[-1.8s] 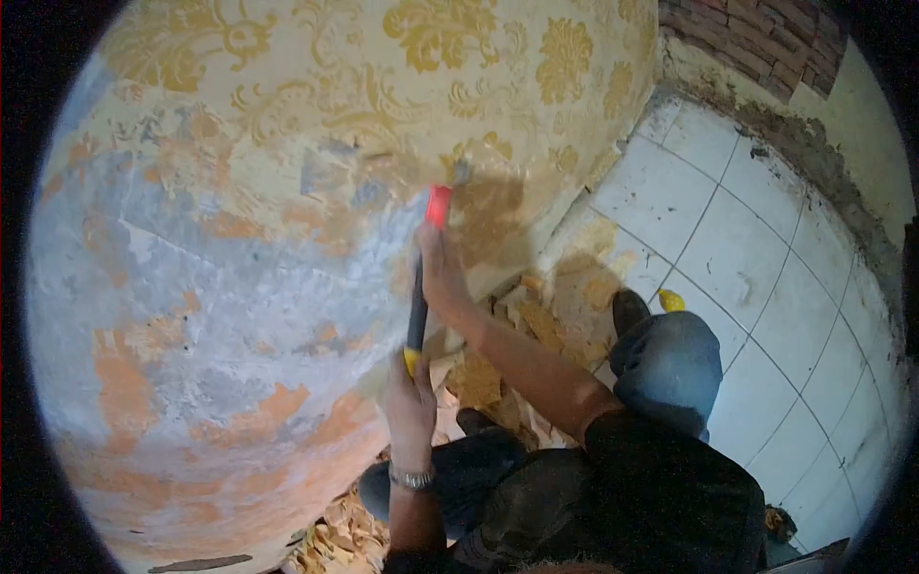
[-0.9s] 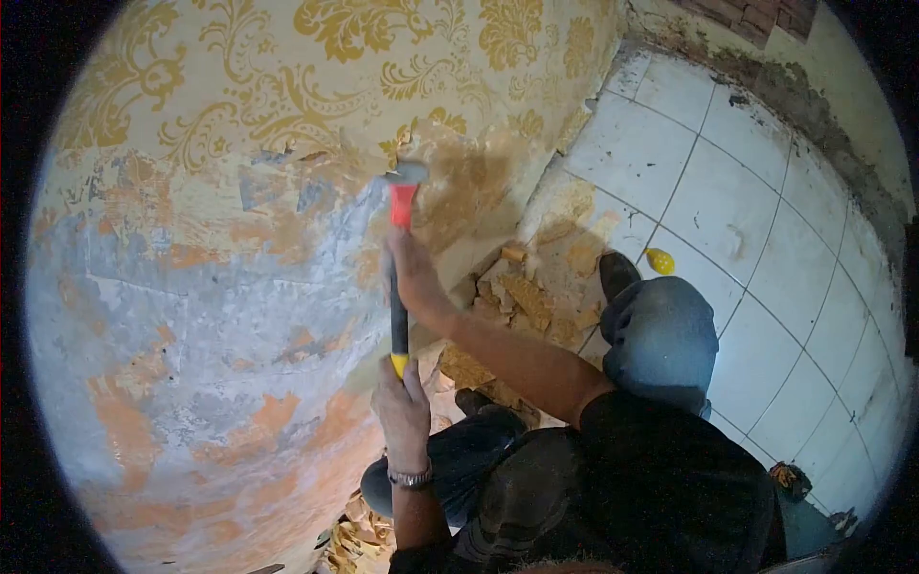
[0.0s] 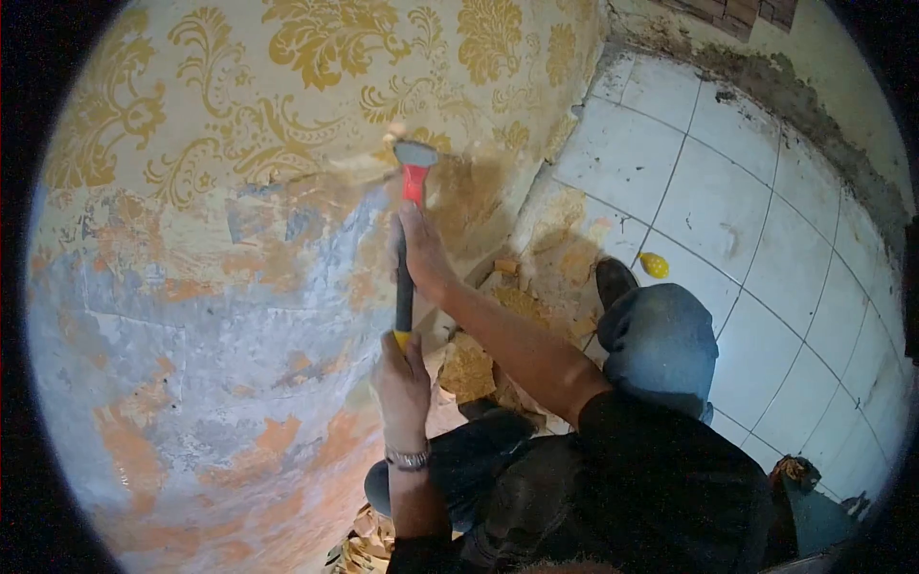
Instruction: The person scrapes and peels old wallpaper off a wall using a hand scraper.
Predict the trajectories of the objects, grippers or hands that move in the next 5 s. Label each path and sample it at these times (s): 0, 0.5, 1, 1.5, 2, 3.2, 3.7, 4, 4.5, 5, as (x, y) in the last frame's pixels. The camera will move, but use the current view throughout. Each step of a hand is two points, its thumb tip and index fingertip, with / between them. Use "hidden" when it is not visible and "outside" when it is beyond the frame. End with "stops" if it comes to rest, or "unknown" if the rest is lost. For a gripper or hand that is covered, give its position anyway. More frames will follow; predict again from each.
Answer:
hand scraper with red neck and black-yellow handle: (406, 230) (413, 236) (440, 220) (452, 211) (472, 204) (529, 209) (521, 201) (541, 154) (507, 73) (571, 160)
left hand: (415, 342)/(405, 350) (418, 342)/(404, 345) (437, 316)/(424, 321) (448, 298)/(434, 306) (469, 290)/(454, 298) (464, 145)/(465, 134) (466, 151)/(469, 135) (464, 152)/(466, 132) (465, 153)/(467, 132) (511, 177)/(491, 159)
right hand: (409, 204)/(398, 240) (420, 202)/(405, 233) (445, 188)/(430, 215) (459, 178)/(443, 205) (479, 174)/(463, 195) (520, 175)/(519, 191) (500, 188)/(506, 180) (511, 134)/(522, 140) (472, 83)/(506, 78) (555, 153)/(563, 158)

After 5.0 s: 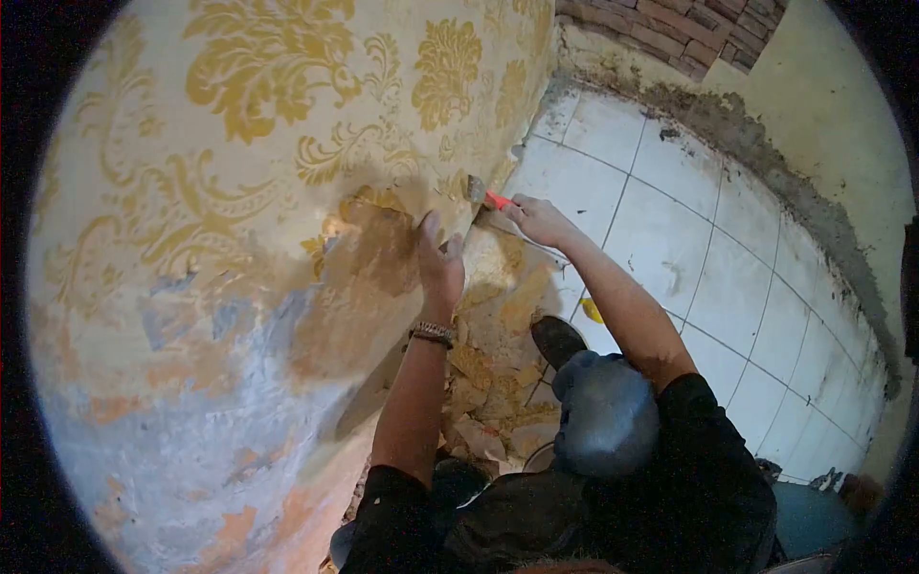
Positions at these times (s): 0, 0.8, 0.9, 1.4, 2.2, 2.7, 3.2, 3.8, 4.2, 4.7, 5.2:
hand scraper with red neck and black-yellow handle: (520, 214) (514, 217) (513, 216) (513, 207) (510, 181) (496, 161) (492, 118) (530, 124) (512, 149) (471, 194) (429, 212)
long strip of yellow wallpaper: hidden hidden hidden (469, 201) (447, 206) (414, 213) (361, 257) (324, 281) (315, 316) (396, 374) hidden
left hand: (456, 235)/(434, 214) (456, 196)/(457, 203) (458, 195)/(459, 202) (458, 196)/(458, 206) (486, 227)/(489, 239) (485, 256)/(493, 272) (375, 307)/(386, 309) (301, 350)/(316, 365) (315, 409)/(326, 416) (419, 413)/(400, 406) (384, 378)/(355, 361)
right hand: (504, 207)/(510, 210) (492, 208)/(505, 213) (493, 209)/(506, 214) (489, 200)/(499, 202) (474, 175)/(489, 177) (459, 154)/(476, 153) (435, 101)/(455, 114) (479, 119)/(494, 102) (462, 148)/(486, 128) (432, 198)/(443, 170) (363, 196)/(389, 166)

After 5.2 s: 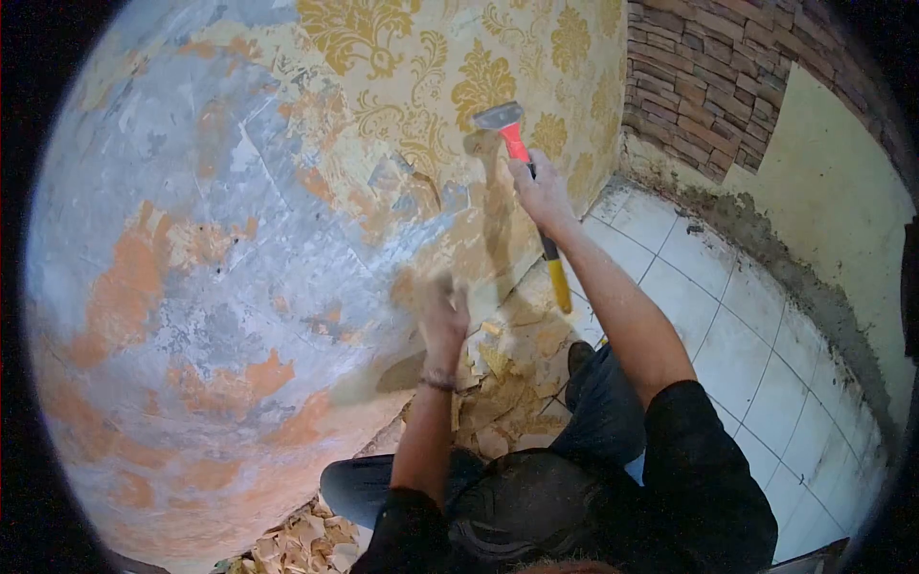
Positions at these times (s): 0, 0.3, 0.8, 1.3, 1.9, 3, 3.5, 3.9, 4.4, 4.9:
hand scraper with red neck and black-yellow handle: (533, 189) (542, 206) (545, 218) (447, 271) (466, 251) (461, 253) (485, 252) (475, 272) (492, 231) (485, 228)
left hand: (468, 290)/(449, 280) (452, 188)/(440, 200) (433, 202)/(428, 210) (432, 357)/(448, 365) (467, 334)/(476, 341) (477, 337)/(487, 347) (491, 330)/(493, 333) (488, 343)/(481, 335) (511, 313)/(502, 311) (503, 318)/(495, 312)
right hand: (511, 169)/(520, 167) (520, 186)/(526, 187) (519, 204)/(529, 200) (435, 256)/(443, 245) (455, 234)/(462, 226) (445, 247)/(447, 227) (482, 245)/(480, 250) (476, 265)/(474, 269) (488, 226)/(487, 234) (482, 227)/(485, 224)

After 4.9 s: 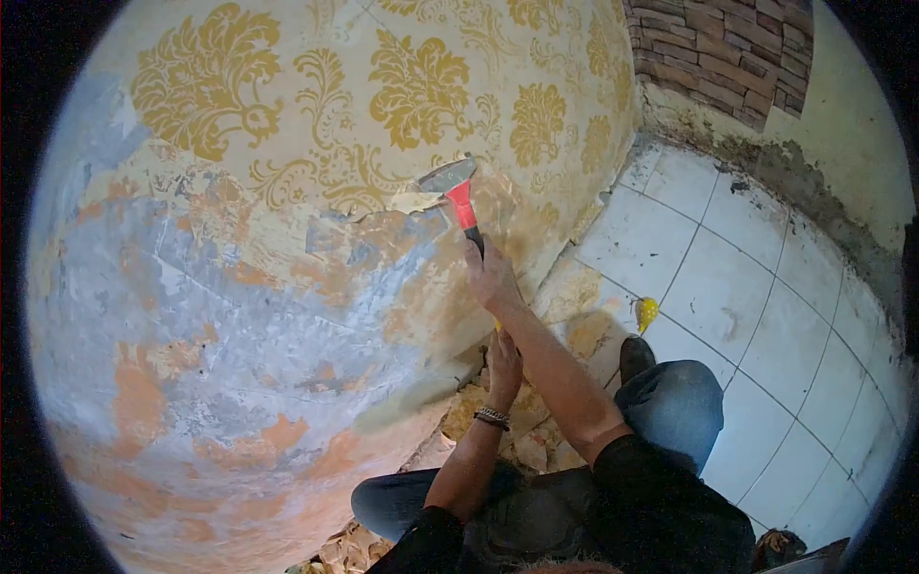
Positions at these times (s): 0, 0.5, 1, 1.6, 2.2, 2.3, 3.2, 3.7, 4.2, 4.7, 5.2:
hand scraper with red neck and black-yellow handle: (477, 244) (471, 249) (528, 197) (498, 164) (466, 184) (442, 186) (432, 178) (394, 173) (413, 165) (374, 175) (387, 169)
small cream wallpaper scrap: (412, 202) (412, 202) (415, 201) (414, 203) (400, 205) (375, 209) hidden hidden hidden hidden hidden
left hand: (515, 342)/(508, 332) (498, 339)/(488, 331) (423, 213)/(440, 215) (411, 206)/(425, 216) (399, 211)/(412, 219) (385, 211)/(400, 221) (512, 393)/(503, 393) (302, 411)/(293, 400) (209, 370)/(165, 355) stops
right hand: (466, 251)/(473, 243) (460, 252)/(466, 246) (513, 193)/(516, 191) (490, 173)/(503, 167) (456, 191)/(471, 181) (433, 195)/(443, 180) (411, 191)/(433, 181) (376, 185)/(403, 171) (377, 181)/(413, 170) (351, 191)/(390, 180) (345, 188)/(389, 179)

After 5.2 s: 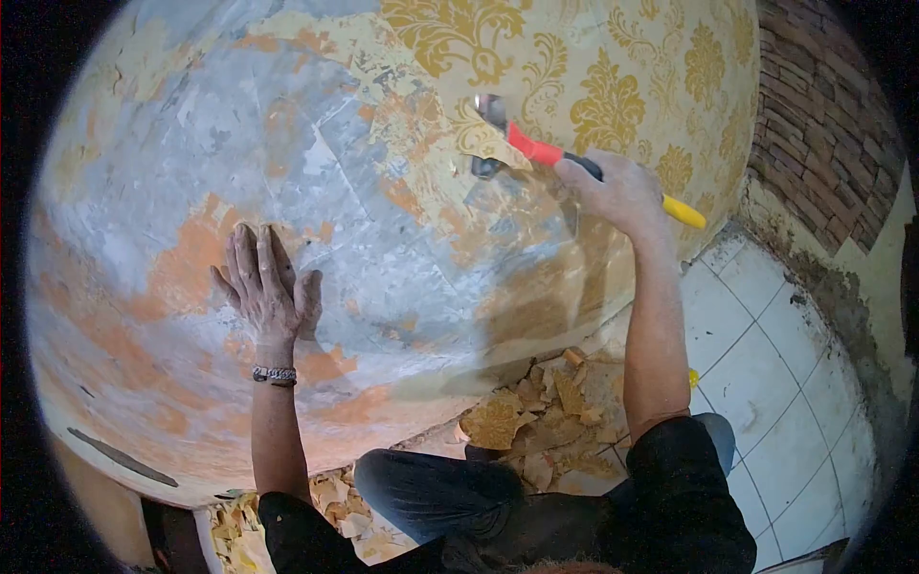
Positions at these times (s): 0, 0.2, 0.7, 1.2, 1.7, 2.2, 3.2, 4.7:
hand scraper with red neck and black-yellow handle: (580, 166) (563, 161) (586, 184) (578, 168) (449, 145) (539, 283) (489, 250) (501, 281)
right hand: (545, 164)/(569, 175) (543, 163)/(567, 172) (563, 187)/(578, 184) (557, 168)/(570, 171) (435, 165)/(462, 155) (528, 285)/(532, 285) (478, 274)/(479, 255) (486, 264)/(495, 267)

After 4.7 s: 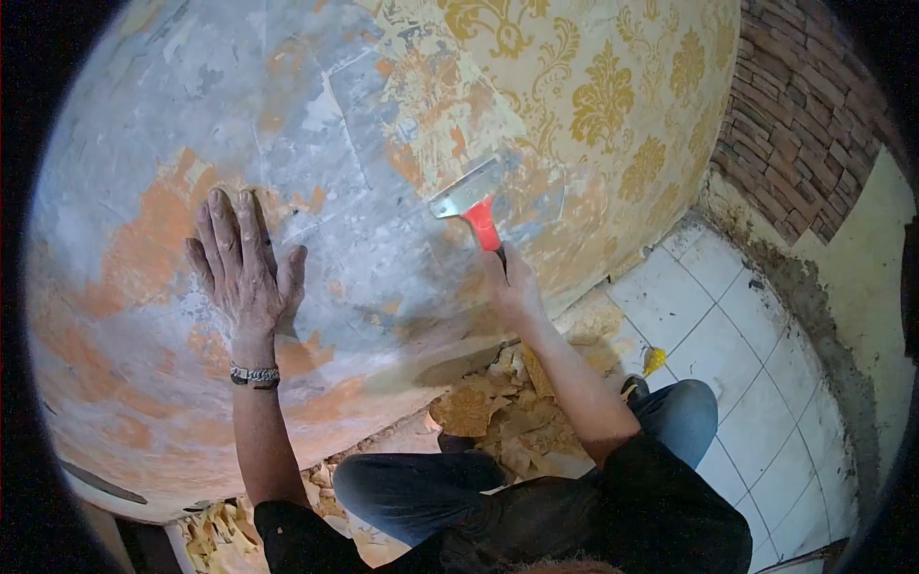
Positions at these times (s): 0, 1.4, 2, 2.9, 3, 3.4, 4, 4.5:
hand scraper with red neck and black-yellow handle: (498, 258) (501, 244) (504, 252) (462, 142) (504, 204) (527, 240) (543, 216) (561, 196)
right hand: (484, 239)/(489, 244) (489, 241)/(495, 248) (487, 236)/(494, 237) (451, 143)/(464, 152) (483, 203)/(492, 197) (513, 245)/(516, 234) (534, 215)/(535, 207) (549, 192)/(554, 197)

